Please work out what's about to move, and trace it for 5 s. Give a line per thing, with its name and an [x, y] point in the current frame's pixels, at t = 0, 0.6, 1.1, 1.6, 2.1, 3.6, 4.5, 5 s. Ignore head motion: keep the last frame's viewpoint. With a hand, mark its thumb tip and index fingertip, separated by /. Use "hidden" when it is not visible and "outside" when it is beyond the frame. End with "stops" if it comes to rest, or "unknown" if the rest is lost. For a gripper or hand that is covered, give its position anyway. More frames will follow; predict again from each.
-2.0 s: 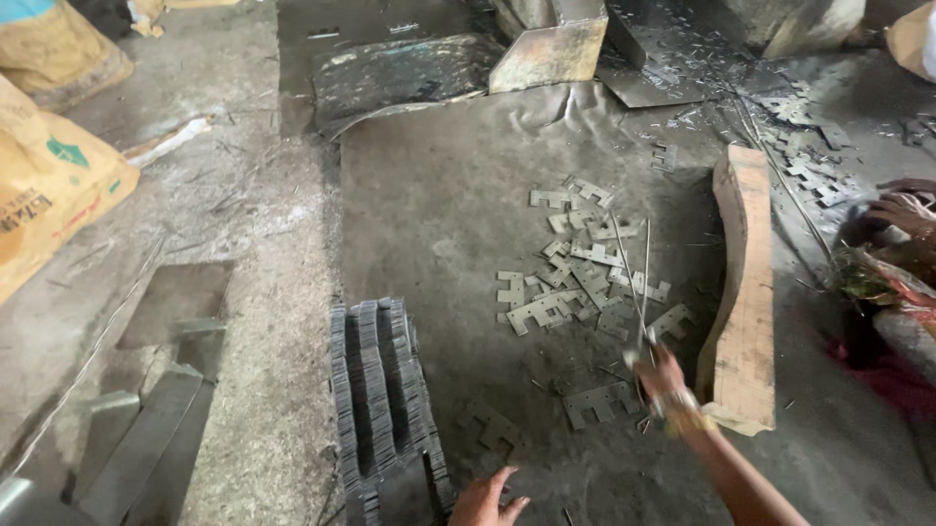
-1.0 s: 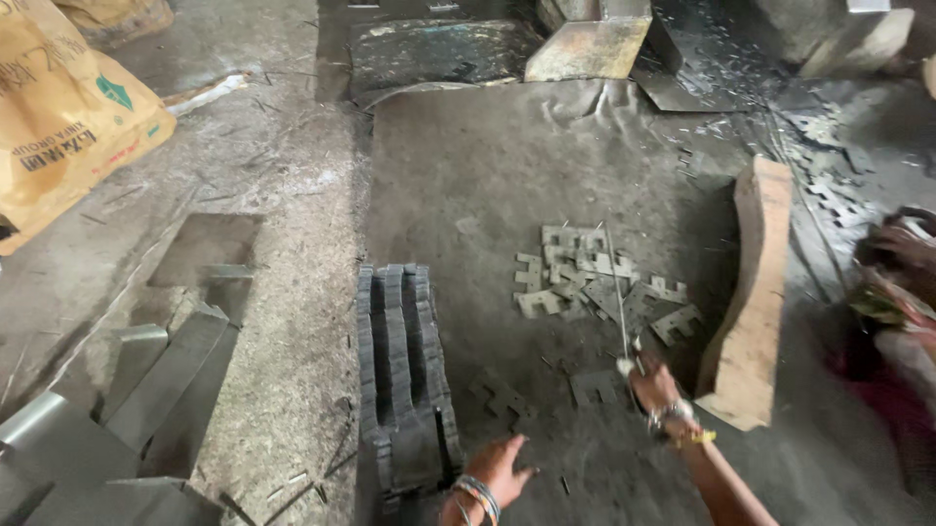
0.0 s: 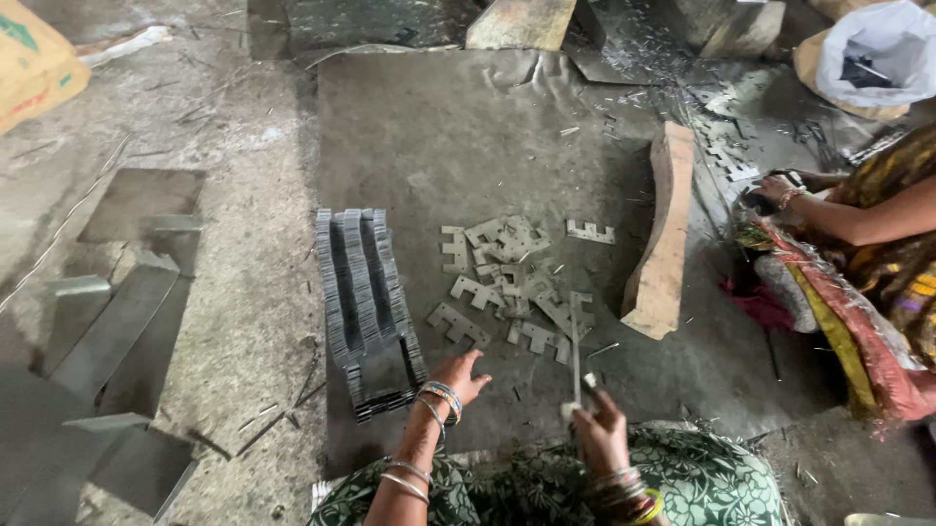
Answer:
long U-shaped wire fork: [576, 374] [595, 337] [631, 315] [593, 321] [546, 304] [633, 312] [598, 298] [598, 298]
bunch of E-shaped metal plates: [512, 285] [515, 284] [510, 283] [505, 283] [504, 281] [520, 310] [480, 352] [477, 355]
left hand: [489, 378]/[478, 353] [491, 372]/[479, 348] [488, 377]/[478, 354] [490, 377]/[480, 353] [486, 378]/[478, 353] [487, 361]/[475, 345] [470, 325]/[482, 336] [477, 327]/[484, 336]
right hand: [568, 403]/[581, 376] [589, 365]/[598, 344] [622, 337]/[630, 319] [591, 344]/[598, 320] [540, 329]/[550, 309] [643, 354]/[650, 334] [551, 320]/[556, 313] [581, 319]/[591, 319]

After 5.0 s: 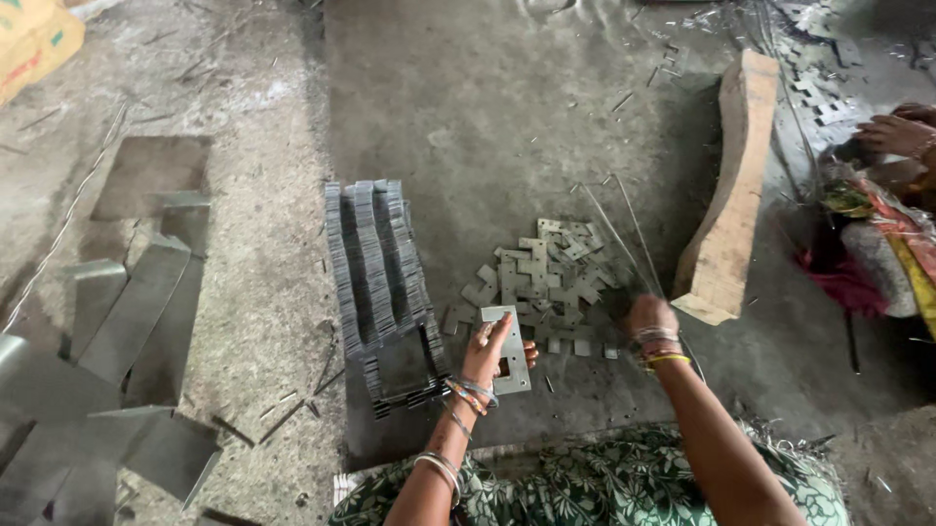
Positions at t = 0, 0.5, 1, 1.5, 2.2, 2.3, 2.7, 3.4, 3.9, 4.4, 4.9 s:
bunch of E-shaped metal plates: [506, 349] [504, 341] [501, 346] [499, 339] [501, 341] [508, 336] [505, 342] [504, 348] [518, 345] [496, 331] [490, 331]
left hand: [506, 319]/[514, 325] [518, 335]/[492, 319] [513, 328]/[508, 323] [510, 317]/[500, 316] [514, 320]/[500, 314] [512, 315]/[514, 308] [513, 330]/[510, 325] [505, 321]/[510, 322] [506, 321]/[508, 314] [492, 313]/[501, 310] [471, 312]/[476, 299]
right hand: [625, 305]/[637, 304] [563, 314]/[576, 305] [567, 305]/[585, 296] [568, 331]/[573, 311] [583, 343]/[580, 322] [578, 328]/[576, 303] [583, 307]/[570, 293] [578, 408]/[582, 381] [594, 333]/[573, 305] [618, 297]/[598, 276] [509, 313]/[501, 284]

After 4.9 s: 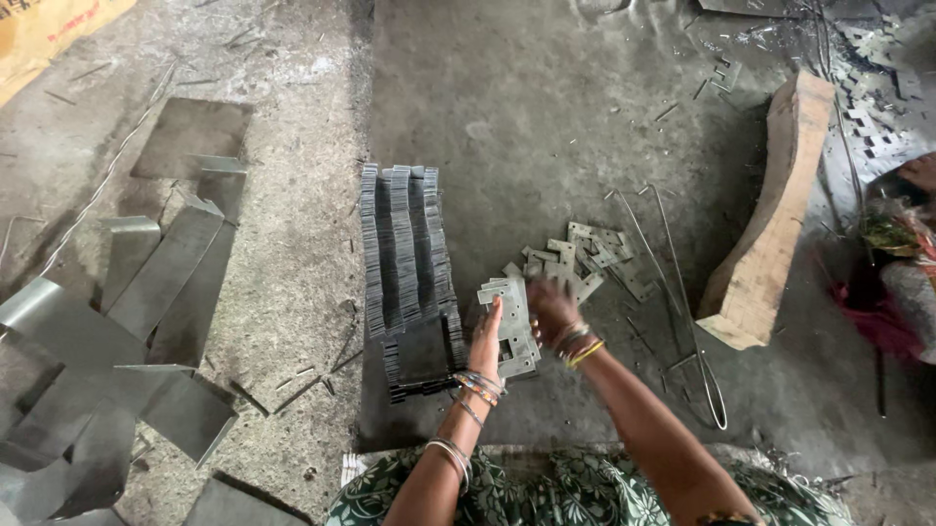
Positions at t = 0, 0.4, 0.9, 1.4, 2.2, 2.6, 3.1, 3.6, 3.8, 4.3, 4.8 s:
bunch of E-shaped metal plates: [510, 326] [490, 318] [505, 327] [519, 337] [518, 342] [511, 342] [520, 342] [521, 348] [522, 345] [519, 332] [515, 323]
left hand: [494, 305]/[498, 293] [466, 293]/[489, 294] [486, 296]/[514, 303] [487, 300]/[525, 308] [486, 299]/[531, 315] [481, 298]/[501, 306] [482, 297]/[521, 303] [477, 300]/[531, 315] [483, 302]/[525, 311] [490, 302]/[504, 292] [513, 313]/[518, 307]
right hand: [532, 309]/[526, 280] [590, 345]/[577, 320] [591, 312]/[605, 289] [581, 341]/[586, 309] [606, 312]/[632, 299] [589, 339]/[587, 308] [621, 346]/[602, 331] [592, 393]/[563, 372] [605, 366]/[584, 354] [570, 296]/[557, 265] [596, 293]/[589, 272]

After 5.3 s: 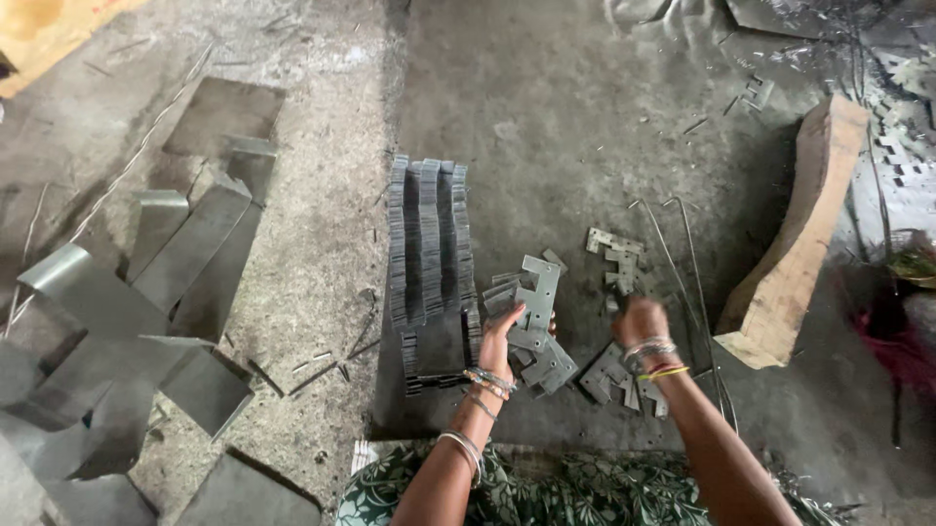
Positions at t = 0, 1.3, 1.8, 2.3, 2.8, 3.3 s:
bunch of E-shaped metal plates: [529, 321] [545, 329] [536, 321] [536, 324] [532, 321] [505, 314]
left hand: [519, 307]/[534, 305] [517, 305]/[523, 300] [531, 321]/[530, 311] [530, 313]/[520, 300] [530, 308]/[520, 292] [491, 288]/[511, 289]
right hand: [612, 312]/[620, 298] [620, 351]/[617, 319] [622, 342]/[622, 312] [617, 292]/[607, 281] [624, 309]/[614, 291] [554, 361]/[558, 331]

